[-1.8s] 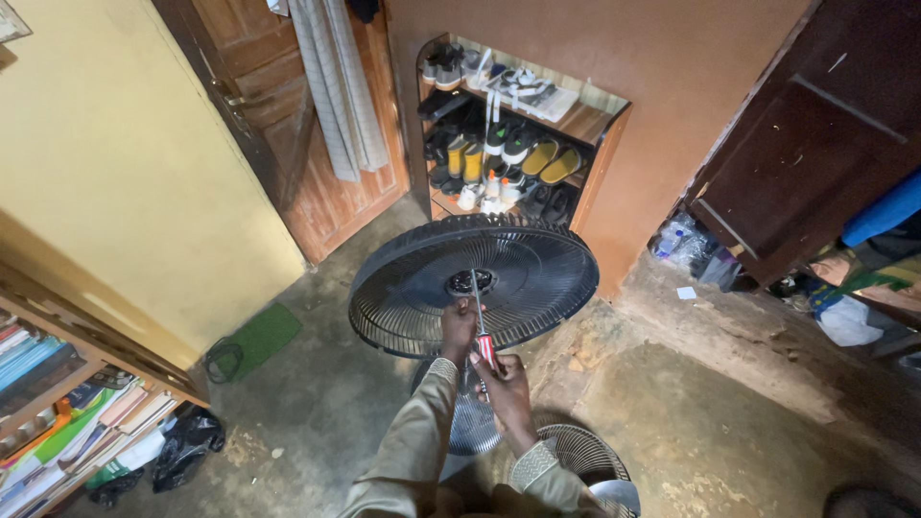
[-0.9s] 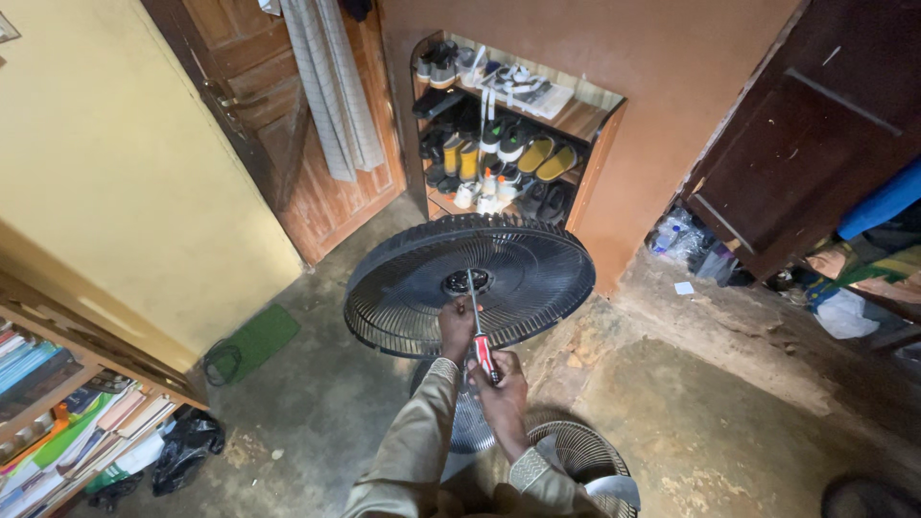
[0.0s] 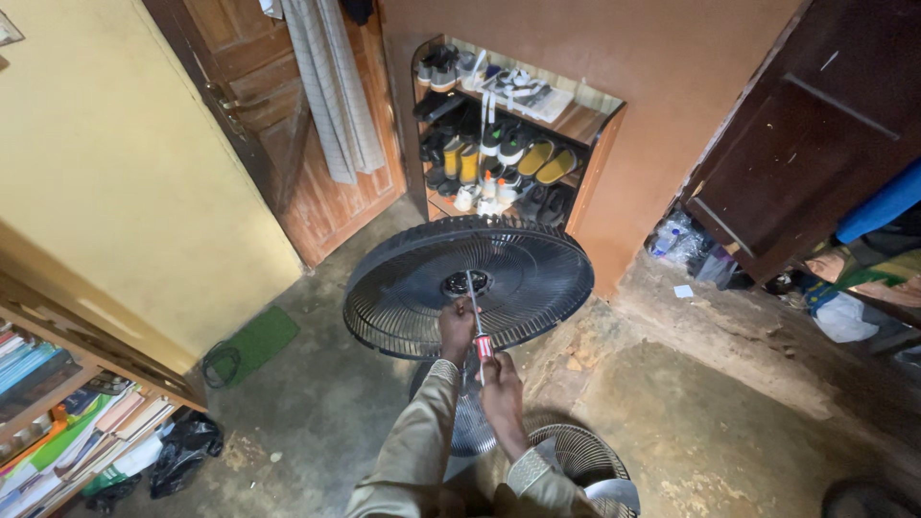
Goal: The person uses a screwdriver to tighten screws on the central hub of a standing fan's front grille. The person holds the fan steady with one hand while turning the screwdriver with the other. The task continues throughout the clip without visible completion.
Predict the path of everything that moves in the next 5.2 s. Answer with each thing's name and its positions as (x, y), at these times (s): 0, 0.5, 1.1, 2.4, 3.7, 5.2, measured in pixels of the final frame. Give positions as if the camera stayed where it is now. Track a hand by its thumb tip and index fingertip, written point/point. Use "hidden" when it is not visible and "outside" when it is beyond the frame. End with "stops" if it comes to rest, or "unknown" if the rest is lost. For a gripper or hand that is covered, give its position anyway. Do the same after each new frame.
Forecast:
screwdriver with stars-and-stripes handle: (482, 332) (480, 333) (476, 336) (517, 353) (513, 334) (516, 292)
left hand: (469, 300)/(478, 308) (471, 300)/(478, 310) (466, 296)/(475, 314) (500, 364)/(513, 354) (483, 333)/(495, 319) (475, 299)/(478, 307)
right hand: (489, 361)/(484, 361) (476, 358)/(484, 356) (484, 351)/(473, 355) (510, 379)/(521, 366) (503, 360)/(505, 352) (489, 289)/(495, 284)

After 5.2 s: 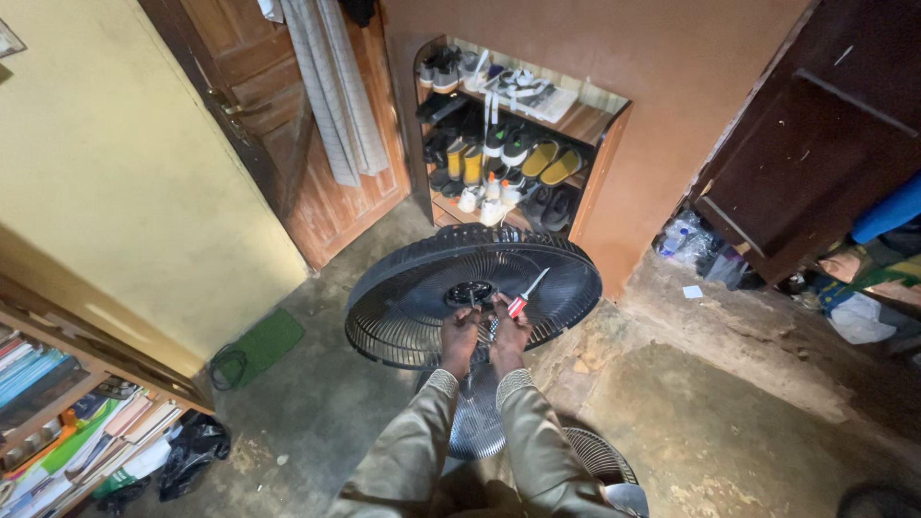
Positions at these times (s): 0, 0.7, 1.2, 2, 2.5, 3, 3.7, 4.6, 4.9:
left hand: (480, 306)/(482, 314) (481, 308)/(485, 310) (485, 301)/(489, 304) (489, 300)/(493, 298) (487, 302)/(494, 292) (486, 301)/(493, 290) (490, 295)/(492, 299) stops

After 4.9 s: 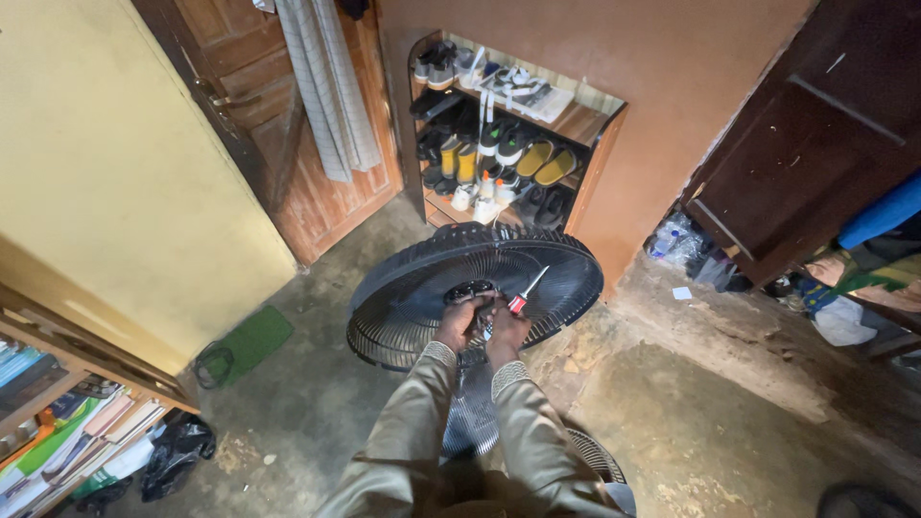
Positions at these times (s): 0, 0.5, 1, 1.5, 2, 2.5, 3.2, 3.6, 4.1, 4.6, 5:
screwdriver with stars-and-stripes handle: (520, 301) (519, 301) (518, 299) (518, 301) (517, 300) (526, 323) (512, 354) stops
right hand: (499, 292)/(501, 297) (496, 291)/(498, 296) (493, 290)/(493, 295) (495, 294)/(493, 294) (495, 298)/(497, 295) (510, 344)/(517, 328) (512, 388)/(522, 355) (508, 386)/(519, 356) (505, 387)/(519, 352) (517, 387)/(527, 346) (520, 392)/(529, 350)

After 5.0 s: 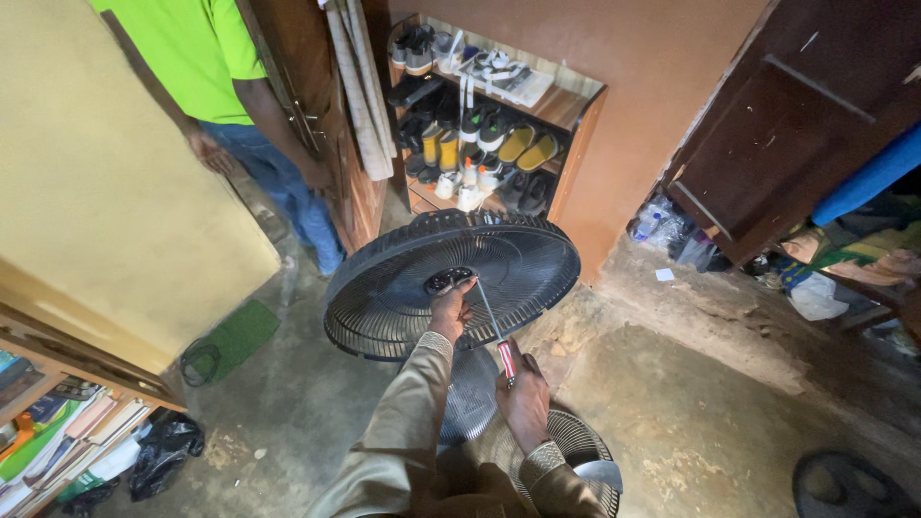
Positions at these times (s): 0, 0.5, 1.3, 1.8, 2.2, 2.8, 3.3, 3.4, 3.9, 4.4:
left hand: (474, 279)/(468, 283) (471, 278)/(469, 282) (473, 277)/(470, 283) (473, 278)/(466, 285) (475, 278)/(470, 283) (473, 277)/(470, 281) (464, 276)/(469, 284) (457, 277)/(468, 285) (452, 279)/(468, 296) (455, 298)/(465, 313)
right hand: (508, 377)/(515, 335) (500, 374)/(512, 338) (499, 365)/(511, 349) (496, 369)/(506, 352) (497, 363)/(506, 348) (500, 364)/(512, 360) (511, 354)/(507, 361) (514, 361)/(506, 365) (506, 358)/(498, 364) (499, 362)/(516, 366)

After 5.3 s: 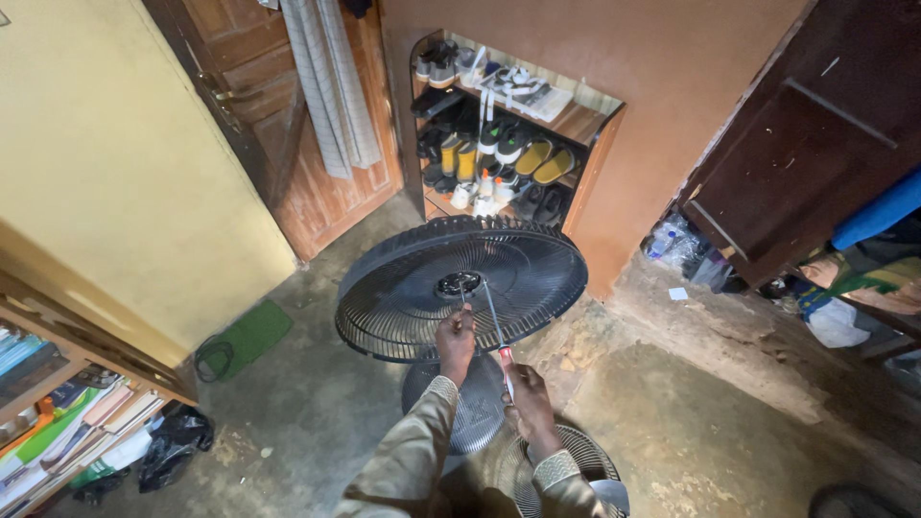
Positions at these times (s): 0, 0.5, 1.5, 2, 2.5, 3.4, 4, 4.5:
screwdriver with stars-and-stripes handle: (502, 344) (505, 342) (505, 338) (515, 331) (515, 333) (503, 342) (502, 338) (509, 334)
right hand: (507, 361)/(505, 370) (509, 358)/(512, 366) (512, 363)/(518, 362) (522, 354)/(532, 340) (522, 358)/(527, 339) (500, 365)/(508, 359) (503, 364)/(511, 359) (510, 358)/(526, 346)

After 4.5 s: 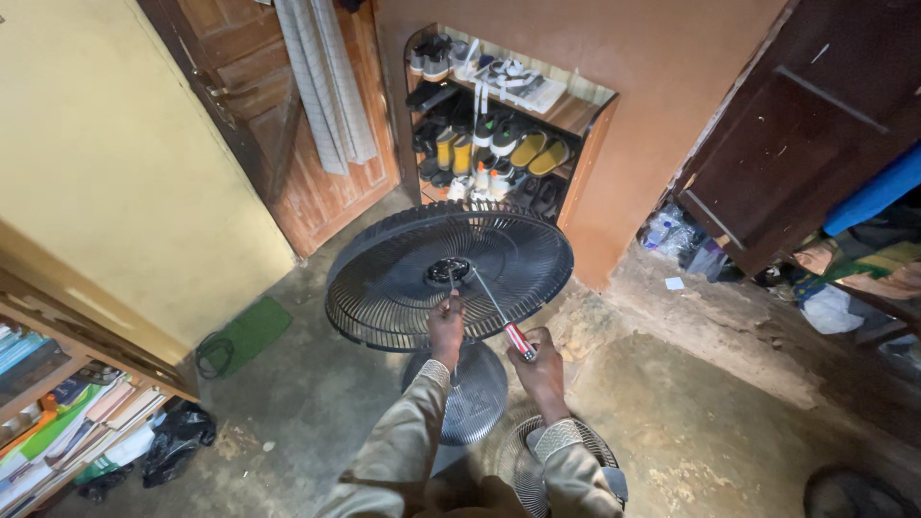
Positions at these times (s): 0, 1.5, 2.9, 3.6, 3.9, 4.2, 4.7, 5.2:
left hand: (456, 293)/(463, 313) (468, 285)/(464, 294) (457, 289)/(468, 302) (445, 282)/(449, 306) (455, 286)/(460, 304) (456, 287)/(461, 302) (463, 289)/(469, 305) (472, 290)/(473, 306)
right hand: (509, 346)/(525, 334) (518, 350)/(528, 335) (527, 335)/(517, 309) (513, 320)/(501, 326) (504, 348)/(516, 334) (517, 340)/(522, 329) (520, 344)/(527, 334) (518, 344)/(512, 353)

